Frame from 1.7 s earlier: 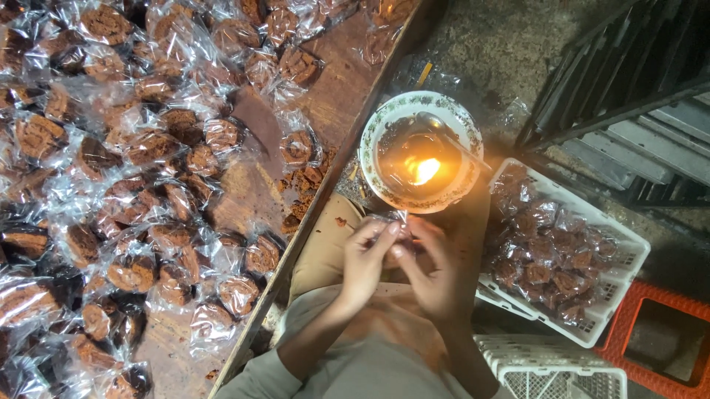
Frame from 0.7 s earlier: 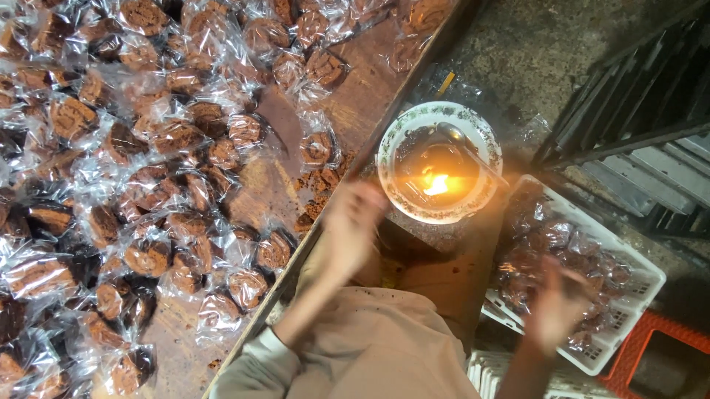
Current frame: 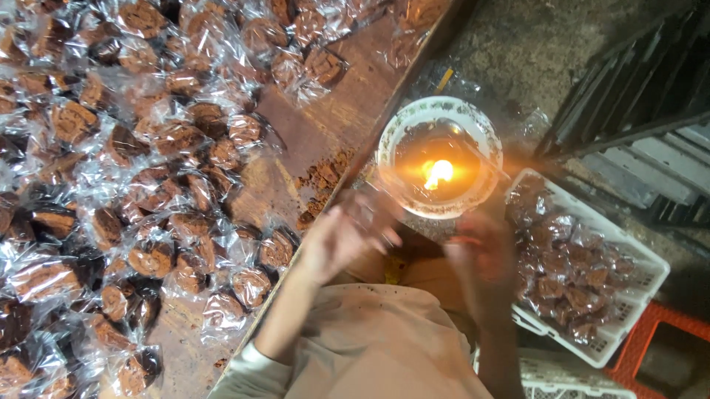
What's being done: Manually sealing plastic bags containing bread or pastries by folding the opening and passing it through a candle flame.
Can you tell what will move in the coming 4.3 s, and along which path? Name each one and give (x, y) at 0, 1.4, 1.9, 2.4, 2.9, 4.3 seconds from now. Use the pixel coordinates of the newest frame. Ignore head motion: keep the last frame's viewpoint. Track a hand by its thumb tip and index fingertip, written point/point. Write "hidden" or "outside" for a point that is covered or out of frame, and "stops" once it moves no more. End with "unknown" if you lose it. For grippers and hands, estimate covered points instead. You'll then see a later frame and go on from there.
brown pastry in clear bag: (368, 213) (408, 253) (417, 259) (429, 230) (437, 251) hidden
brown pastry in clear bag: (277, 249) (277, 249) (277, 249) (277, 249) (277, 249) (377, 273)
left hand: (336, 208)/(366, 199) (429, 277)/(416, 238) (430, 269)/(419, 265) (397, 223)/(379, 216) (439, 260)/(431, 250) (386, 277)/(386, 263)
right hand: (451, 243)/(468, 221) (441, 247)/(459, 238) (485, 223)/(479, 245) (436, 209)/(433, 224) (448, 237)/(459, 257) (372, 249)/(375, 248)

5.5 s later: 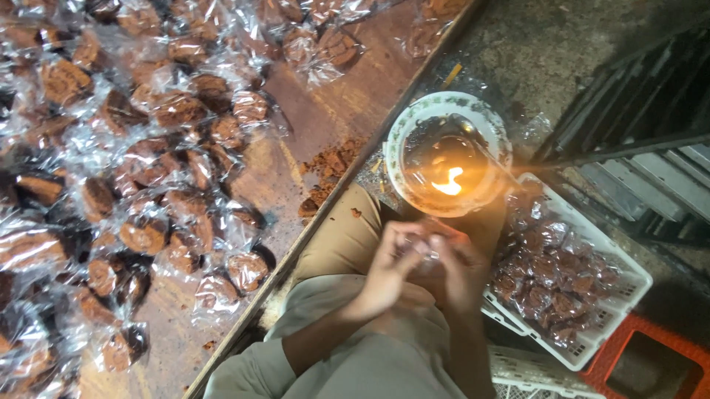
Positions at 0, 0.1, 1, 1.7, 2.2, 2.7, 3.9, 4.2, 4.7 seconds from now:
brown pastry in clear bag: (427, 250) (448, 253) hidden hidden hidden hidden hidden hidden hidden
brown pastry in clear bag: (242, 225) (242, 225) (229, 230) (367, 245) (411, 257) (439, 226) hidden hidden hidden
brown pastry in clear bag: (251, 107) (251, 107) (251, 107) (251, 107) (251, 107) (251, 107) (297, 163) (409, 242) (431, 252)
left hand: (427, 244)/(421, 226) (436, 258)/(438, 243) (200, 230)/(201, 234) (384, 248)/(376, 220) (417, 243)/(414, 243) (424, 234)/(395, 215) (288, 166)/(286, 169) (403, 228)/(387, 190) (438, 235)/(435, 253)
right hand: (435, 236)/(432, 245) (453, 243)/(457, 247) (457, 242)/(459, 241) (385, 236)/(394, 228) (480, 223)/(479, 229) (452, 205)/(450, 211) (518, 261)/(531, 244) (402, 261)/(418, 228) (420, 263)/(422, 250)

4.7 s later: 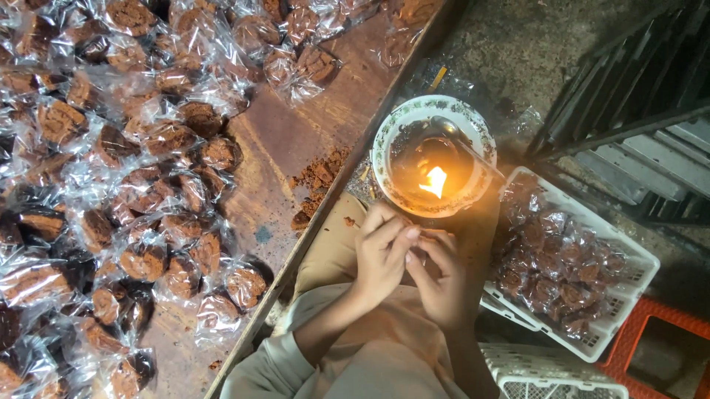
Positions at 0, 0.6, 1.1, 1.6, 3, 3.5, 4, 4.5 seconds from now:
brown pastry in clear bag: (415, 244) (419, 228) hidden hidden hidden hidden hidden hidden
brown pastry in clear bag: (213, 182) (213, 182) (213, 182) (197, 191) (412, 289) (405, 242) (431, 224) hidden
left hand: (417, 224)/(417, 243) (393, 225)/(405, 232) (345, 220)/(342, 199) (196, 207)/(164, 192) (427, 306)/(428, 288) (407, 220)/(409, 210) (396, 217)/(419, 230) (432, 245)/(426, 218)
right hand: (405, 256)/(406, 243) (419, 223)/(429, 245) (551, 267)/(541, 259) (519, 242)/(511, 237) (412, 267)/(412, 261) (405, 236)/(402, 231) (423, 216)/(428, 219) (514, 257)/(520, 257)

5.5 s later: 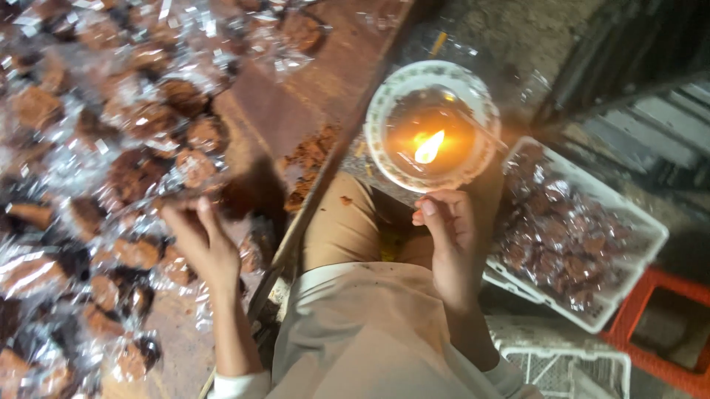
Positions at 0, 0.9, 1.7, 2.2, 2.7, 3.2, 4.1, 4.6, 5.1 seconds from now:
brown pastry in clear bag: (211, 203) (398, 256) (419, 210) (474, 234) hidden hidden hidden hidden hidden
brown pastry in clear bag: (253, 254) (253, 254) (253, 254) (253, 254) (253, 254) (253, 254) (306, 228) (332, 215) (380, 222)
left hand: (204, 199)/(203, 202) (408, 253)/(400, 243) (399, 209)/(421, 228) (471, 246)/(463, 220) (449, 266)/(453, 229) (453, 267)/(458, 229) (330, 201)/(292, 190) (343, 224)/(322, 210) (380, 236)/(363, 196)
right hand: (425, 206)/(427, 196) (398, 209)/(405, 209) (429, 184)/(429, 194) (480, 229)/(501, 225) (606, 199)/(617, 189) (495, 223)/(511, 210) (697, 279)/outside (653, 233)/(641, 249) (388, 248)/(422, 194)

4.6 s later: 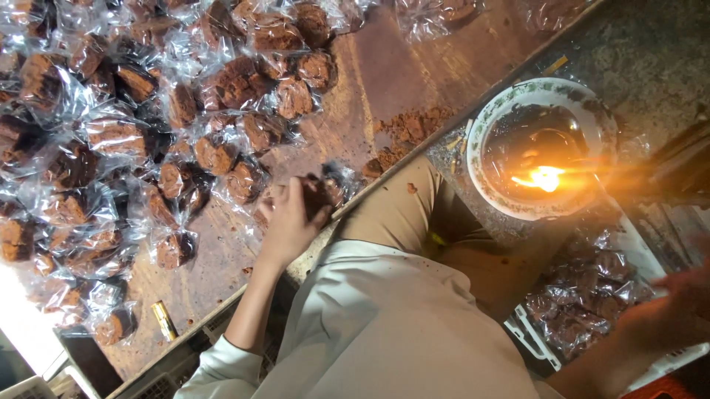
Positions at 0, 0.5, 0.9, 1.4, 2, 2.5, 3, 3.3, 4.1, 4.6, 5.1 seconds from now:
brown pastry in clear bag: (322, 194) (373, 218) (380, 214) (392, 230) (409, 257) (411, 222) (419, 202) (438, 219) hidden hidden hidden
brown pastry in clear bag: (293, 98) (293, 98) (293, 98) (293, 98) (293, 98) (293, 98) (293, 98) (293, 98) (331, 155) (394, 188) (419, 274)
left hand: (332, 209)/(310, 190) (371, 240)/(357, 190) (389, 240)/(378, 181) (398, 250)/(394, 198) (417, 269)/(418, 260) (415, 191)/(420, 178) (399, 187)/(416, 200) (438, 215)/(438, 200) (307, 175)/(294, 152) (391, 205)/(374, 168) (367, 205)/(411, 233)
right hand: (687, 275)/(666, 289) (378, 261)/(428, 204) (396, 228)/(404, 214) (414, 240)/(419, 239) (407, 243)/(409, 236) (412, 208)/(414, 206) (419, 186)/(424, 201) (457, 207)/(468, 212) (431, 199)/(440, 169) (415, 212)/(426, 205) (420, 260)/(416, 243)

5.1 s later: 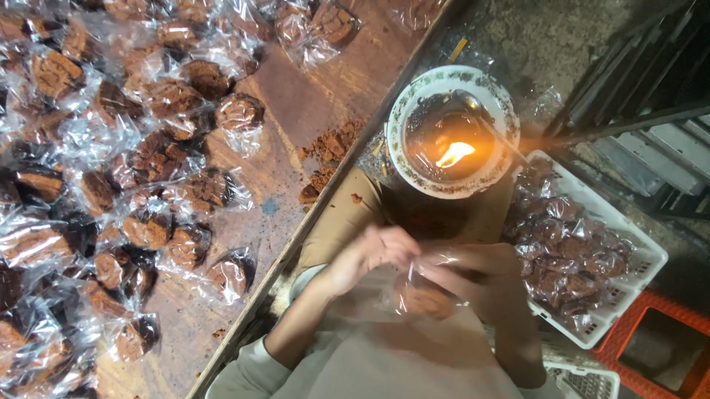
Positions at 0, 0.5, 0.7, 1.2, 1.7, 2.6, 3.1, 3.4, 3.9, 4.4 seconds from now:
brown pastry in clear bag: (425, 294) (413, 237) (428, 216) (438, 227) hidden hidden hidden hidden hidden hidden
brown pastry in clear bag: (240, 114) (240, 114) (240, 114) (240, 114) (232, 119) (424, 259) (418, 229) (447, 209) (457, 229) hidden
left hand: (374, 226)/(416, 250) (416, 206)/(426, 207) (401, 193)/(387, 176) (443, 234)/(426, 203) (256, 125)/(228, 100) (438, 277)/(428, 258) (413, 194)/(413, 200) (399, 192)/(385, 189) (449, 239)/(447, 226) (235, 184)/(196, 174)
right hand: (428, 274)/(423, 259) (410, 228)/(414, 218) (435, 193)/(435, 205) (460, 214)/(471, 232) (562, 259)/(584, 269) (436, 211)/(441, 224) (414, 219)/(413, 214) (457, 191)/(457, 202) (457, 208)/(466, 234) (571, 258)/(565, 251)

